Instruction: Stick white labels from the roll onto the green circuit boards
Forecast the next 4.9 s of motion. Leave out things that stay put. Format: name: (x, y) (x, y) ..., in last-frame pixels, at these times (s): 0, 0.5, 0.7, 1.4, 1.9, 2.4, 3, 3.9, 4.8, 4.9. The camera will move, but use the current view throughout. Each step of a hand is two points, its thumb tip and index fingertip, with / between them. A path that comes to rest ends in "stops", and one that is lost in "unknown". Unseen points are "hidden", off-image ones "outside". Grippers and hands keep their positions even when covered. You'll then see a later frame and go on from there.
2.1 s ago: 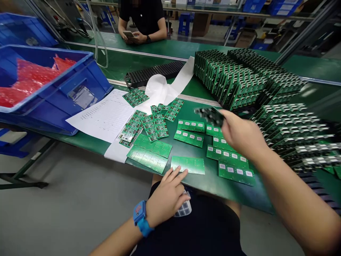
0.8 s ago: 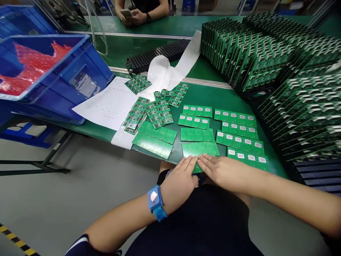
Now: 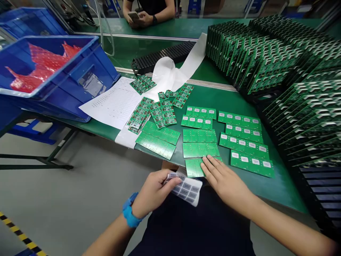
white label sheet: (185, 189) (198, 185) (201, 189) (189, 182) (188, 180) (180, 167) (186, 170) (188, 169) (202, 171) (201, 172)
left hand: (180, 178)/(180, 183) (192, 176)/(199, 178) (190, 174)/(190, 185) (180, 165)/(184, 176) (181, 169)/(184, 163) (176, 158)/(174, 155) (180, 156)/(182, 159) (176, 156)/(181, 157) (190, 157)/(192, 161) (191, 158)/(191, 164)
right hand: (211, 176)/(202, 165) (199, 178)/(191, 172) (198, 166)/(195, 171) (187, 132)/(189, 135) (195, 129)/(190, 122) (194, 134)/(191, 133) (190, 162)/(187, 156) (204, 131)/(204, 130) (201, 143)/(199, 140) (195, 153)/(195, 153)

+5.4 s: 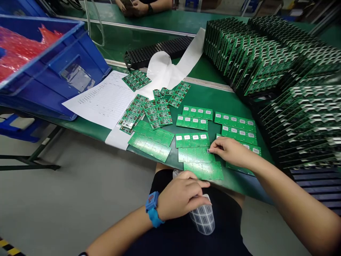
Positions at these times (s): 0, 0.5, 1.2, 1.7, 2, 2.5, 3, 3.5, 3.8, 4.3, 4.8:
white label sheet: (202, 215) (199, 208) (187, 174) (187, 178) (186, 181) (188, 190) (188, 185) (178, 183) (182, 182) (180, 202) (180, 202)
green circuit board: (204, 171) (208, 170) hidden hidden hidden (201, 171) (201, 171) (198, 172) (196, 172) (193, 173) (198, 172)
left hand: (210, 202)/(203, 203) (208, 192)/(200, 190) (181, 173)/(180, 162) (180, 166)/(182, 164) (180, 165)/(180, 169) (187, 175)/(188, 177) (185, 173)/(188, 172) (166, 169)/(175, 167) (170, 167)/(179, 171) (179, 183)/(177, 192) (187, 185)/(178, 188)
right hand: (209, 149)/(214, 153) (211, 146)/(211, 140) (202, 151)/(197, 151) (192, 168)/(191, 173) (192, 171)/(189, 166) (193, 148)/(194, 153) (191, 147)/(186, 140) (184, 150)/(178, 147) (181, 159)/(176, 156) (191, 168)/(192, 173) (189, 169)/(189, 172)

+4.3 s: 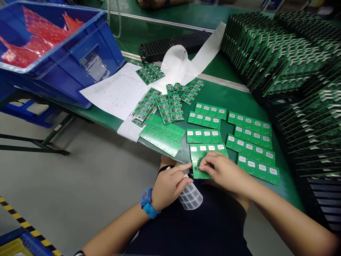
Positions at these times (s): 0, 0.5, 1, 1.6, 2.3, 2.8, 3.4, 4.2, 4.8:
white label sheet: (190, 196) (189, 196) (192, 196) (200, 211) (198, 182) (210, 186) (210, 193) stops
green circuit board: (205, 170) (209, 169) (212, 174) (207, 172) (212, 167) (220, 164) stops
left hand: (190, 178)/(186, 186) (196, 181)/(186, 183) (199, 184)/(189, 186) (217, 210)/(202, 198) (186, 161)/(182, 175) (204, 174)/(207, 171) (208, 176)/(206, 179) (218, 189)/(213, 188) (218, 186)/(213, 185)
right hand: (202, 165)/(202, 170) (199, 166)/(199, 168) (212, 163)/(209, 153) (211, 168)/(205, 163) (223, 182)/(213, 173) (219, 177)/(214, 181) (230, 161)/(229, 166) (232, 159)/(226, 149) (228, 166)/(224, 158)

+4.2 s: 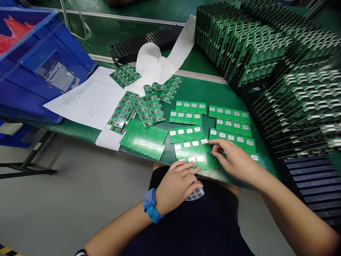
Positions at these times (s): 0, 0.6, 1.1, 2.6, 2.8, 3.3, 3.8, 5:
white label sheet: (195, 193) (195, 192) (163, 187) (183, 170) (173, 181) (164, 183) (176, 180) (183, 165)
green circuit board: (200, 162) (200, 161) (192, 143) (188, 113) stops
green circuit board: (192, 147) (192, 147) (191, 130) (197, 102) stops
green circuit board: (147, 132) (147, 132) (147, 132) (147, 132) (147, 132) (147, 132) (162, 136) (185, 132)
green circuit board: (142, 146) (142, 146) (142, 146) (142, 146) (142, 146) (141, 147) (175, 158) (174, 143)
green circuit board: (172, 89) (172, 89) (172, 89) (172, 89) (172, 89) (168, 81) hidden hidden
labeled green circuit board: (248, 158) (248, 158) (248, 158) (226, 140) stops
left hand: (202, 186)/(198, 186) (202, 184)/(198, 183) (157, 177)/(159, 179) (196, 143)/(189, 146) (178, 163)/(173, 166) (169, 172)/(165, 173) (181, 167)/(176, 166) (176, 156)/(176, 163)
right hand: (214, 153)/(207, 145) (211, 162)/(206, 153) (190, 150)/(187, 135) (220, 149)/(225, 133) (202, 128)/(211, 114) (167, 86)/(169, 77) unknown

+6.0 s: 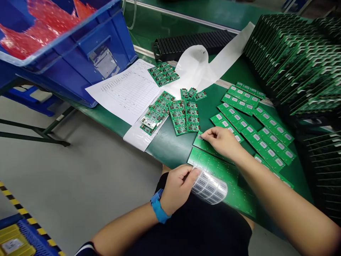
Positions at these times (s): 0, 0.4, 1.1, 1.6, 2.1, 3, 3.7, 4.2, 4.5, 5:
white label sheet: (209, 187) (206, 185) (199, 180) (202, 185) (209, 187) (210, 190) (223, 195) (221, 201) (225, 212) (218, 202)
labeled green circuit board: (273, 171) (273, 171) (273, 171) (273, 171) (273, 171) (273, 171) (273, 171) (273, 179) (272, 181) (272, 176)
left hand: (197, 170)/(198, 182) (195, 169)/(198, 169) (196, 172)/(188, 154) (197, 170)/(199, 167) (202, 169)/(200, 175) (196, 170)/(202, 178) (212, 174)/(214, 180) (209, 178)/(206, 190) (215, 188)/(214, 198) (205, 184)/(208, 173)
right hand: (202, 136)/(203, 139) (202, 137)/(204, 136) (210, 143)/(209, 138) (207, 175)/(206, 178) (222, 174)/(222, 179) (232, 145)/(231, 134) (233, 158)/(229, 152) (244, 155)/(245, 160) (240, 156)/(241, 161) (244, 173)/(236, 163)

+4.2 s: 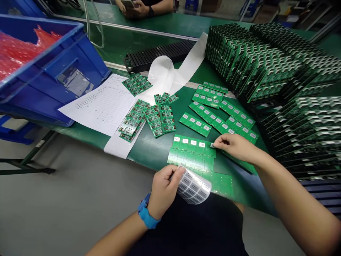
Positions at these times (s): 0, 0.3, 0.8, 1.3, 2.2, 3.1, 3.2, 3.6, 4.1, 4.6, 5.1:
white label sheet: (194, 187) (197, 196) (192, 189) (188, 186) (187, 189) (181, 186) (179, 189) (177, 183) (173, 193) (173, 187) (167, 195)
left hand: (182, 169)/(182, 181) (188, 177)/(189, 186) (180, 175)/(183, 166) (184, 175)/(181, 165) (178, 172)/(181, 175) (170, 171)/(176, 173) (169, 171)/(173, 178) (165, 169)/(174, 163) (163, 172)/(172, 175) (164, 172)/(169, 182) (153, 184)/(156, 175)
right hand: (213, 144)/(215, 148) (212, 145)/(214, 150) (214, 159)/(208, 152) (211, 162)/(207, 163) (199, 167)/(201, 173) (191, 156)/(185, 151) (190, 156)/(184, 151) (188, 157)/(184, 156) (179, 154)/(182, 158) (181, 153)/(181, 150) (171, 155)/(162, 148)

